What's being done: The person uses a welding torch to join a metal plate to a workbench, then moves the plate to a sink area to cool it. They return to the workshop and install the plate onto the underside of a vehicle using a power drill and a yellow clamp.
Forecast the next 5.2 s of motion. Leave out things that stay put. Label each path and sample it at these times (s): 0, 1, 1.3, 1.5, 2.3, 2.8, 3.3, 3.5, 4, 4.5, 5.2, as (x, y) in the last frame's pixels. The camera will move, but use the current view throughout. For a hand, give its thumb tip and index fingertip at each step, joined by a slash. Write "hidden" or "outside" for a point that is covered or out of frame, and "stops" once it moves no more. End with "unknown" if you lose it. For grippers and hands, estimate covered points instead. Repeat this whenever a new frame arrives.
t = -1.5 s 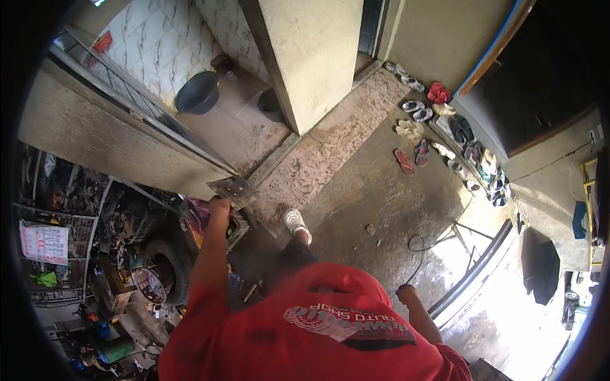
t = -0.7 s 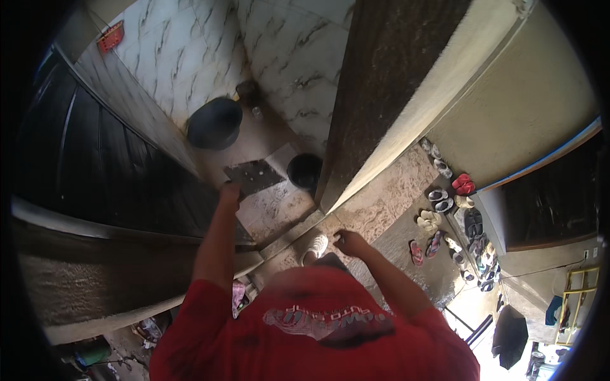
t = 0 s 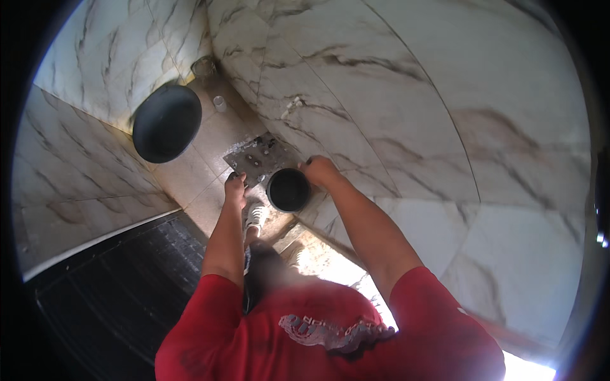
drilled metal plate: (259, 158) (265, 135) (270, 133) (271, 131) (271, 133) (269, 131) (269, 128) (269, 127) (269, 128) (220, 167) (331, 247)
left hand: (244, 174)/(244, 170) (251, 149)/(251, 148) (255, 147)/(253, 146) (258, 143)/(255, 143) (258, 145)/(257, 145) (254, 146)/(253, 148) (254, 143)/(252, 142) (254, 143)/(253, 142) (253, 144)/(252, 144) (220, 157)/(217, 156) (349, 273)/(349, 269)
right hand: (298, 163)/(309, 165) (297, 109)/(298, 107) (293, 109)/(299, 109) (289, 108)/(299, 110) (289, 106)/(299, 110) (295, 111)/(298, 113) (296, 110)/(297, 103) (296, 110)/(298, 103) (291, 112)/(297, 105) (279, 220)/(281, 219) (300, 362)/(297, 360)

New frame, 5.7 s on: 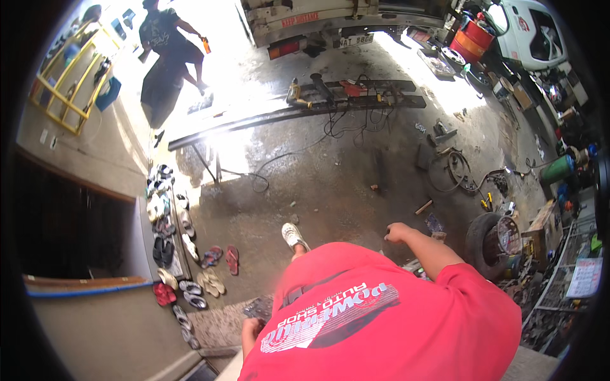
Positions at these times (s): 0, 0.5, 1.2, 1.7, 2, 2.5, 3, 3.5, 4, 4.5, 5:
drilled metal plate: (259, 309) (233, 131) (289, 31) (289, 16) (291, 1) (280, 13) (290, 14) (286, 12) (287, 14) (277, 13) hidden
pale metal door hinge: hidden (263, 12) (263, 12) (263, 12) (278, 8) (277, 18) (276, 21) (277, 24) (275, 24) (271, 18) (278, 12)
left hand: (262, 319)/(260, 316) (219, 153)/(219, 149) (265, 38)/(265, 36) (281, 23)/(281, 22) (276, 11)/(274, 3) (268, 19)/(267, 8) (270, 33)/(258, 34) (276, 24)/(269, 26) (274, 23)/(272, 25) (263, 21)/(254, 11) (278, 14)/(279, 5)
right hand: (386, 239)/(389, 233) (326, 163)/(326, 165) (317, 23)/(318, 14) (295, 11)/(296, 10) outside (282, 5)/(284, 6) (276, 10)/(277, 12) (271, 10)/(273, 12) (272, 9)/(275, 11) (278, 8)/(279, 10) (311, 7)/(311, 7)

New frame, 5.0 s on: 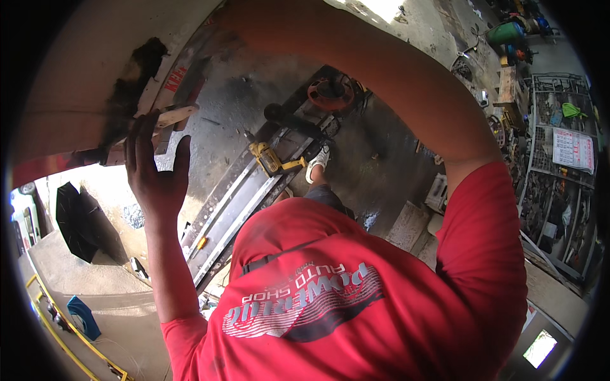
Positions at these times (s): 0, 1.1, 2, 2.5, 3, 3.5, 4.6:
drilled metal plate: hidden (246, 143) (146, 48) (146, 74) (141, 80) (134, 81) (133, 74)
pale metal door hinge: (167, 119) (151, 128) (151, 128) (162, 108) (160, 99) (134, 97) (134, 86)
left hand: (184, 134)/(156, 108) (216, 174)/(215, 173) (121, 68)/(112, 69) (133, 128)/(126, 114) (129, 130)/(102, 107) (114, 123)/(105, 107) (135, 118)/(106, 102)
right hand: (238, 42)/(232, 36) (291, 153)/(288, 143) (184, 28)/(190, 18) (171, 61)/(176, 50) (156, 89)/(163, 78) (150, 96)/(154, 82) (150, 89)/(154, 74)

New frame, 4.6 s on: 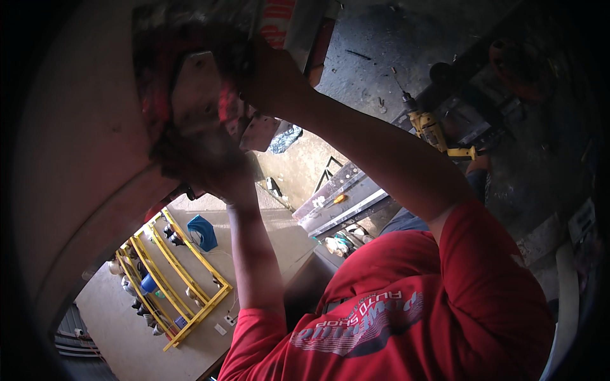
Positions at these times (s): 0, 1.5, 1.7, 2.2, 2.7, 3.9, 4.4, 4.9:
drilled metal plate: (195, 71) (187, 76) (186, 70) (191, 73) (197, 73) (172, 82) (178, 75) (174, 69)
left hand: (226, 123)/(169, 130) (223, 120)/(165, 134) (226, 122)/(155, 126) (232, 131)/(152, 126) (232, 133)/(155, 129) (228, 130)/(149, 127) (226, 120)/(151, 120) (225, 115)/(154, 114)
right hand: (236, 76)/(234, 53) (212, 88)/(236, 55) (215, 87)/(239, 61) (220, 88)/(233, 72) (226, 92)/(242, 59) (218, 79)/(248, 62) (209, 92)/(227, 71) (274, 113)/(290, 87)

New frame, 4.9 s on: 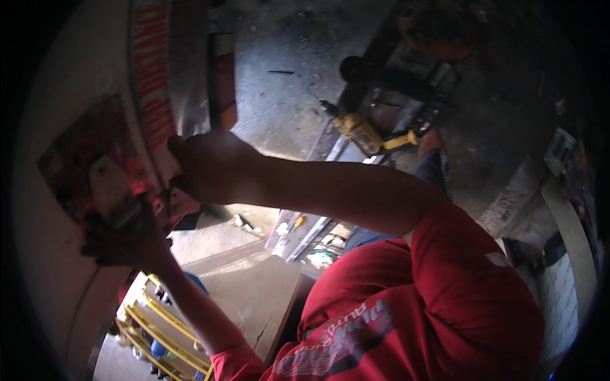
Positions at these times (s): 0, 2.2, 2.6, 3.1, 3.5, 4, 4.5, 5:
drilled metal plate: (93, 167) (104, 158) (108, 156) (108, 158) (112, 165) (108, 166) (107, 165) (110, 160)
pale metal door hinge: (112, 190) (132, 179) (136, 179) (134, 178) (128, 180) stops
left hand: (149, 192)/(91, 213) (153, 187)/(98, 207) (157, 184)/(104, 200) (144, 197)/(111, 191) (144, 188)/(96, 207) (146, 186)/(97, 200) stops
right hand: (181, 183)/(189, 150) (68, 145)/(66, 133) (60, 148)/(69, 135) (111, 121)/(86, 95) (403, 132)/(404, 113) (433, 111)/(436, 98) (394, 121)/(392, 112) (397, 115)/(398, 100)

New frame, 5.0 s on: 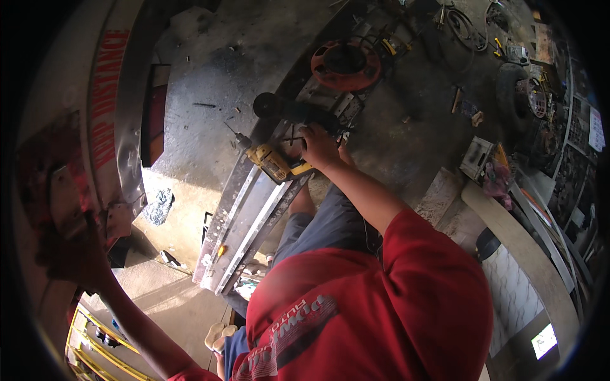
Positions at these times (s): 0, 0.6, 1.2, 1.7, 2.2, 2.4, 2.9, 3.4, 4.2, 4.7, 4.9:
drilled metal plate: (55, 176) (53, 183) (65, 196) (62, 184) (59, 174) (60, 168) (63, 162) (59, 169) (68, 180) stops
pale metal door hinge: (67, 200) (68, 206) (86, 223) (82, 207) (83, 189) (85, 180) (90, 172) (95, 169) (145, 289) (123, 307) (123, 307)
left hand: (85, 211)/(45, 218) (85, 209)/(44, 220) (94, 220)/(49, 243) (94, 212)/(46, 235) (91, 208)/(46, 221) (90, 207)/(45, 218) (95, 209)/(50, 211) (96, 212)/(51, 213) (160, 304)/(133, 301) (129, 231)/(113, 222) (104, 208)/(105, 199)
right hand: (303, 142)/(305, 128) (373, 38)/(378, 34) (358, 23)/(363, 21) (203, 36)/(201, 26) (65, 117)/(73, 112) (63, 116)/(72, 109) (59, 123)/(63, 99) (63, 129)/(68, 105) (65, 138)/(72, 102) (66, 138)/(74, 104) (67, 134)/(76, 97)

